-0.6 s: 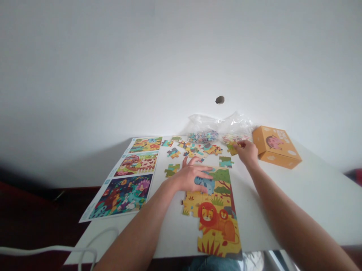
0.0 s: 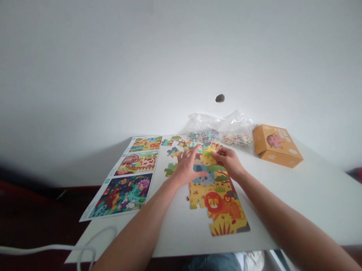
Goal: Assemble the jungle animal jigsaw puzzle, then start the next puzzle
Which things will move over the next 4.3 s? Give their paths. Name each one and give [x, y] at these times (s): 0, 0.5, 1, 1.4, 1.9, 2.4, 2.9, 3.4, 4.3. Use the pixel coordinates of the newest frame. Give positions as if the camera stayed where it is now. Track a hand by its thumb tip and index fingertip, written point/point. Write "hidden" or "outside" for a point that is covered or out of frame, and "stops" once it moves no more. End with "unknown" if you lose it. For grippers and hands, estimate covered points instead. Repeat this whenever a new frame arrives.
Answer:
yellow puzzle piece with green plant: [209, 156] [191, 150] [187, 149] [180, 151] [192, 150] [198, 154] [199, 153] [200, 153] [203, 157]
teal and green puzzle piece: [226, 155] [226, 155] [226, 155] [234, 151] stops
left hand: [207, 174]/[202, 148] [193, 158]/[185, 145] [191, 156]/[182, 147] [185, 155]/[175, 152] [194, 158]/[186, 145] [198, 164]/[194, 144] [197, 161]/[195, 145] [197, 161]/[196, 145] [200, 164]/[199, 148]
right hand: [211, 154]/[216, 156] [205, 173]/[201, 163] [211, 165]/[209, 161] [214, 159]/[216, 154] [206, 161]/[205, 143] [204, 163]/[203, 146] [206, 161]/[205, 145] [206, 161]/[205, 145] [213, 153]/[212, 155]

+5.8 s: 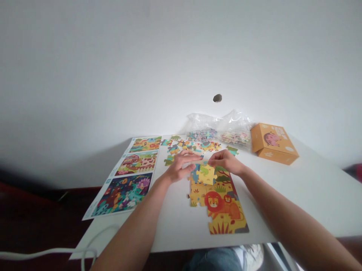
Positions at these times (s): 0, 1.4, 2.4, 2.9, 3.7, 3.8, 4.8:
yellow puzzle piece with green plant: [206, 175] [196, 220] [200, 222] stops
left hand: [197, 167]/[203, 159] [200, 181]/[203, 174] stops
right hand: [208, 163]/[211, 167] [199, 202]/[203, 204] [203, 209]/[203, 203] [203, 209]/[203, 202] [207, 209]/[199, 206] [208, 207]/[197, 209] [218, 211]/[199, 218]

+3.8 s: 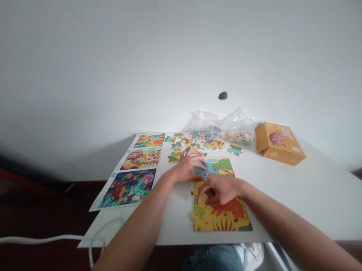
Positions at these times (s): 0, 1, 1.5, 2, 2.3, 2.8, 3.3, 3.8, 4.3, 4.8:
left hand: [203, 180]/[206, 172] [204, 179]/[206, 172] [191, 157]/[194, 155] [188, 158]/[199, 153] [196, 161]/[202, 156] [196, 160]/[197, 155] [197, 161]/[198, 156] [197, 162]/[198, 156] [197, 161]/[198, 156] [198, 160]/[199, 150]
right hand: [210, 204]/[200, 205] [221, 209]/[201, 214] [208, 176]/[201, 175] [206, 166]/[202, 159] [208, 162]/[204, 156] [207, 168]/[206, 159] [207, 166]/[206, 159] [219, 153]/[218, 143] [219, 153]/[220, 146] [215, 150]/[218, 144]

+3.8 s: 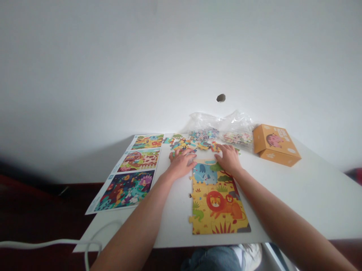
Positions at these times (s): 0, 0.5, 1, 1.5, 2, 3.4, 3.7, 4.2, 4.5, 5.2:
orange and brown puzzle piece: [215, 148] [215, 149] [214, 147] [207, 154] [201, 154] [201, 155] [201, 155] [218, 148] stops
green and yellow puzzle piece: [173, 158] [173, 158] [173, 158] [173, 158] [173, 158] [173, 158] [173, 158] [176, 157] [178, 156] [183, 154]
left hand: [196, 163]/[196, 157] [195, 163]/[197, 158] [196, 162]/[197, 152] [200, 165]/[200, 148] [198, 163]/[199, 147] [197, 162]/[199, 147] [197, 162]/[199, 147] [187, 156]/[187, 145] [179, 159]/[181, 150] [181, 158]/[180, 153]
right hand: [217, 155]/[216, 145] [217, 154]/[219, 147] [213, 151]/[216, 145] [204, 160]/[207, 148] [206, 163]/[204, 147] [206, 164]/[205, 150] [206, 164]/[205, 149] [219, 153]/[223, 145] [220, 154]/[226, 147] [215, 156]/[212, 153]

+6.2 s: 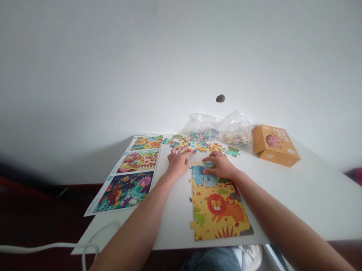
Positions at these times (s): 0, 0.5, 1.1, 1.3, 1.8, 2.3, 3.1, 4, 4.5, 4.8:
cream, teal and pink puzzle piece: [191, 151] [189, 150] [189, 151] [189, 150] [201, 150] [204, 151] [204, 155] [202, 153] stops
left hand: [185, 159]/[193, 153] [188, 157]/[187, 152] [186, 155]/[186, 154] [186, 154]/[184, 150] [196, 155]/[196, 150] [199, 158]/[198, 149] [199, 158]/[197, 145] [197, 156]/[197, 158] [197, 156]/[196, 146] [198, 157]/[196, 144]
right hand: [204, 172]/[203, 161] [203, 171]/[203, 161] [204, 171]/[204, 161] [205, 170]/[205, 162] [210, 151]/[206, 152] [206, 156]/[209, 155] [202, 162]/[206, 165] [206, 156]/[207, 157] stops

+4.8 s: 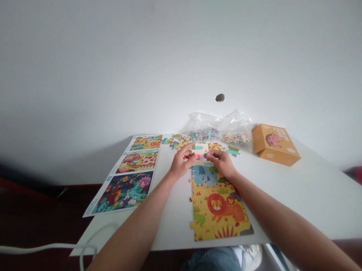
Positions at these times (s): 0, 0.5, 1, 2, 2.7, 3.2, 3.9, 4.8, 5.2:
cream, teal and pink puzzle piece: [200, 151] [200, 151] [197, 152] [193, 151] [197, 156] [189, 157] [187, 162] [188, 167] [188, 168]
left hand: [197, 156]/[196, 144] [197, 157]/[195, 144] [196, 154]/[193, 146] [192, 153]/[189, 146] [196, 157]/[193, 150] [186, 152]/[185, 152] [183, 158]/[185, 158] [185, 160]/[184, 162] [185, 160]/[185, 162]
right hand: [207, 155]/[208, 159] [207, 155]/[208, 160] [204, 160]/[204, 160] [204, 167]/[204, 146] [204, 165]/[204, 149] [200, 171]/[200, 152] [202, 172]/[202, 155] [203, 173]/[198, 160] [202, 188]/[191, 174]

